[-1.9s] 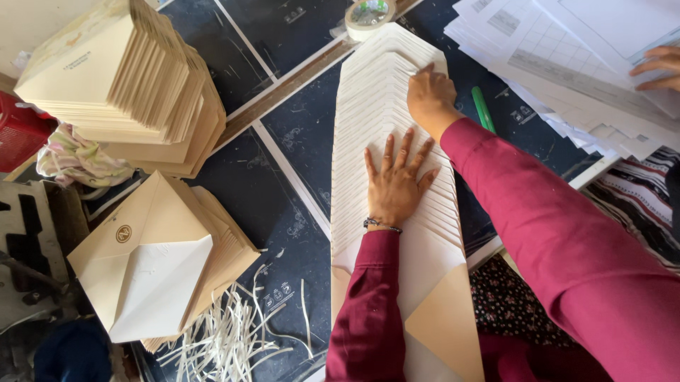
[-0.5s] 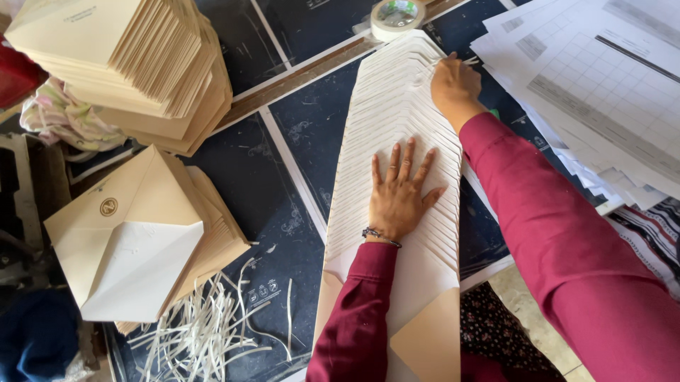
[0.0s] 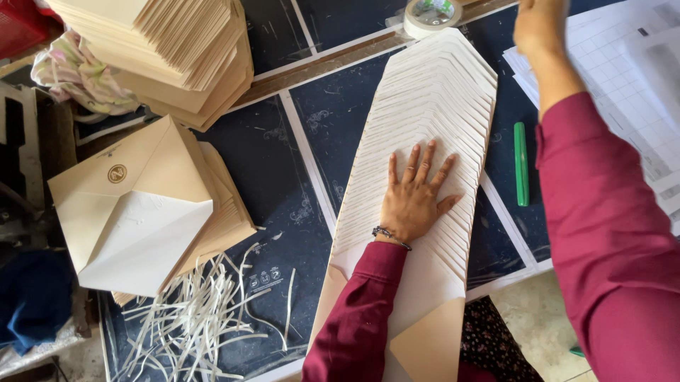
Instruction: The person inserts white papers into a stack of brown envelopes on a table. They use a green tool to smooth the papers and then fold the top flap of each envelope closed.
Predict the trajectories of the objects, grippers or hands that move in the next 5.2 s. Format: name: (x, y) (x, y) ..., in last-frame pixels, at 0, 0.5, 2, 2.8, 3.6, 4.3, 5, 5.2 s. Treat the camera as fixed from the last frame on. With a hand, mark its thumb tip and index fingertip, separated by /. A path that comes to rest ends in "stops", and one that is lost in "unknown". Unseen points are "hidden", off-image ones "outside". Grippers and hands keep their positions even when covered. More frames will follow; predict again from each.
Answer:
small knife with white-wrapped handle: hidden (401, 94) outside (412, 59) (425, 149) (439, 238) (427, 204) (403, 156)
bunch of thin white paper strips: (439, 83) (382, 94) hidden (423, 54) outside (452, 230) (418, 196) (392, 155)
left hand: (461, 202)/(455, 161) (462, 202)/(451, 164) (463, 202)/(454, 160) (462, 203)/(455, 162) (462, 203)/(454, 161) (436, 176)/(436, 140) (443, 323)/(400, 236) (443, 323)/(400, 235)
right hand: outside/(522, 3) (410, 105)/(398, 82) outside (417, 71)/(408, 65) outside (443, 240)/(434, 273) (429, 218)/(434, 230) (406, 172)/(400, 155)

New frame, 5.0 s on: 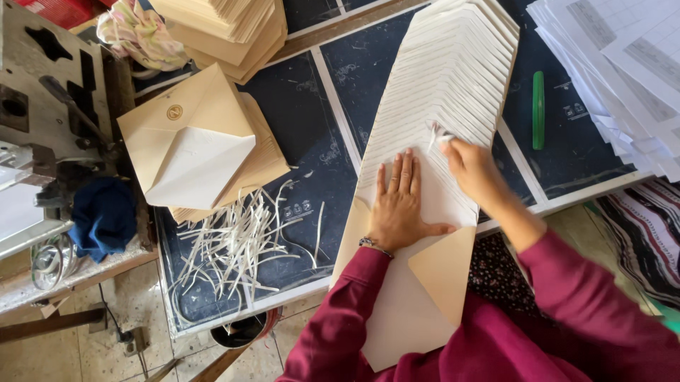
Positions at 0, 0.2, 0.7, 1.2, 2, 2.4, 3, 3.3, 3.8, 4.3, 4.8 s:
small knife with white-wrapped handle: (445, 139) (424, 97) (408, 71) (436, 94) (485, 133) hidden hidden hidden hidden (492, 108) (508, 125)
bunch of thin white paper strips: (437, 132) (414, 97) (401, 71) (400, 53) (493, 133) (483, 120) (491, 57) (506, 43) (482, 64) (485, 106) (510, 117)
right hand: (447, 152)/(450, 164) (426, 110)/(421, 98) (414, 85)/(409, 64) (412, 53)/(412, 67) (484, 157)/(481, 135) (486, 138)/(488, 117) (500, 69)/(487, 75) (525, 73)/(512, 57) (489, 76)/(474, 72) (489, 119)/(485, 108) (512, 154)/(506, 152)

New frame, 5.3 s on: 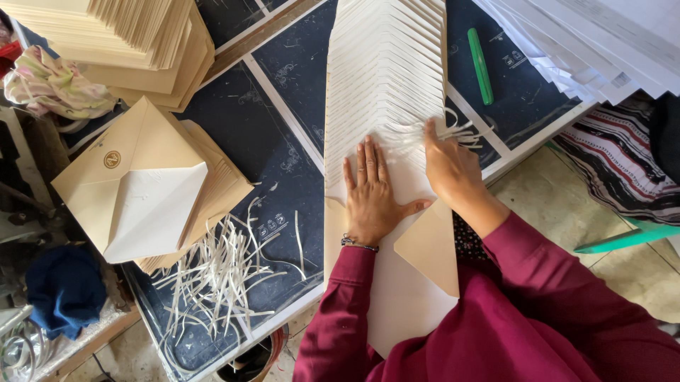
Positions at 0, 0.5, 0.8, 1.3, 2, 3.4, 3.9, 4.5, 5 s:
small knife with white-wrapped handle: hidden hidden hidden (366, 138) (352, 128) hidden hidden (336, 143) hidden
bunch of thin white paper strips: (429, 133) (422, 93) (419, 48) (373, 132) (360, 119) (377, 162) (355, 158) (338, 139) (442, 160)
left hand: (435, 214)/(379, 152) (435, 213)/(379, 152) (434, 211)/(374, 151) (431, 209)/(395, 172) (429, 211)/(398, 177) (432, 245)/(409, 199) (428, 243)/(408, 209) (425, 242)/(406, 207) (429, 240)/(406, 199)
right hand: (434, 159)/(433, 127) (421, 109)/(425, 91) (445, 60)/(423, 45) (370, 150)/(359, 141) (368, 145)/(350, 125) (396, 182)/(371, 173) (361, 182)/(343, 164) (330, 151)/(344, 169) (460, 184)/(449, 196)

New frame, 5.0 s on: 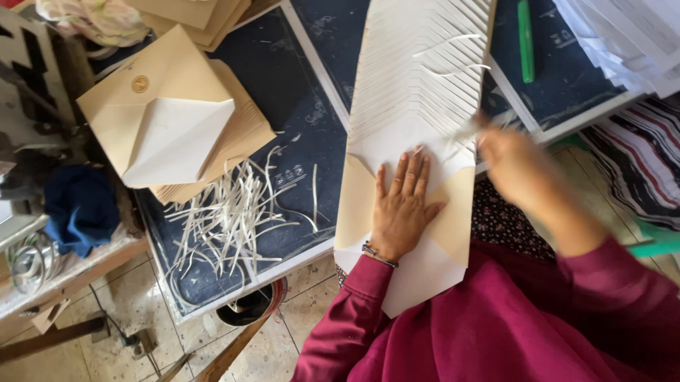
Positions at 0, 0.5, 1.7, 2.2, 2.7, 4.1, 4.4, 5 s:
small knife with white-wrapped handle: hidden hidden hidden (419, 108) (406, 103) (482, 21) (476, 9) (282, 165)
bunch of thin white paper strips: (471, 129) (450, 152) (248, 193) stops
loose thin white paper strips: (450, 55) (450, 55) (450, 55) (450, 55) (450, 55) (443, 43) (454, 23) hidden
left hand: (445, 209)/(429, 163) (446, 216)/(426, 176) (434, 208)/(422, 170) (445, 220)/(421, 169) (443, 223)/(421, 170) (444, 217)/(418, 168) (444, 218)/(408, 168) (449, 225)/(399, 207)
right hand: (489, 151)/(475, 164) (461, 174)/(457, 141) (284, 232)/(247, 192) (429, 120)/(412, 107) (419, 119)/(401, 107) (472, 40)/(477, 38) (468, 19)/(466, 23) (293, 188)/(296, 177)

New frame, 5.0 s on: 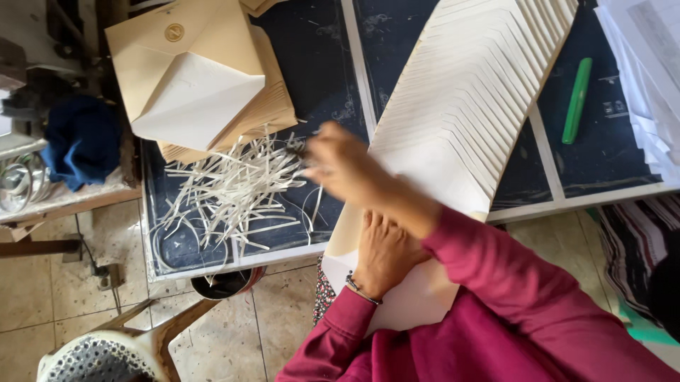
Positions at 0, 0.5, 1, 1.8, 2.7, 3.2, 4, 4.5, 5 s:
small knife with white-wrapped handle: (306, 154) (564, 138) (573, 155) stops
brown envelope with white lining: (404, 239) (404, 239) (411, 220) (410, 219) (405, 237) (411, 238) (401, 253) (413, 240) (404, 247)
left hand: (454, 263)/(407, 227) (446, 261)/(400, 194) (443, 260)/(404, 199) (443, 258)/(406, 202) (432, 256)/(368, 188) (429, 191)/(421, 182) (402, 219)/(401, 222) (436, 183)/(425, 191) (410, 201)/(407, 205)
right hand: (309, 178)/(316, 168) (554, 143)/(561, 125) (447, 155)/(456, 136) (445, 161)/(445, 138) (414, 257)/(385, 211) (445, 183)/(440, 186) (435, 184)/(399, 183) (457, 143)/(467, 131) (428, 192)/(403, 177)

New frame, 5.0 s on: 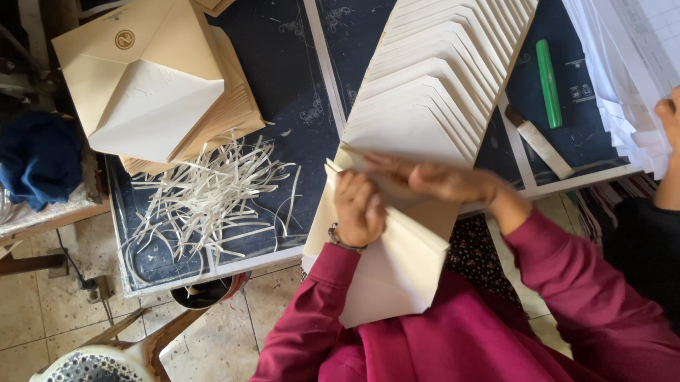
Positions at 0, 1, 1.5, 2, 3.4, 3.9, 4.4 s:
brown envelope with white lining: (377, 249) (379, 239) (391, 228) (391, 228) (395, 221) (389, 228) (397, 218)
left hand: (378, 203)/(378, 207) (371, 199)/(378, 200) (417, 171)/(405, 165) (415, 170)/(405, 171) (425, 162)/(411, 162) (367, 180)/(378, 182) (423, 159)/(411, 158)
right hand: (393, 195)/(369, 180) (395, 194)/(358, 173) (420, 130)/(434, 110) (423, 131)/(441, 118) (422, 113)/(437, 95) (393, 192)/(379, 173) (425, 113)/(440, 92)

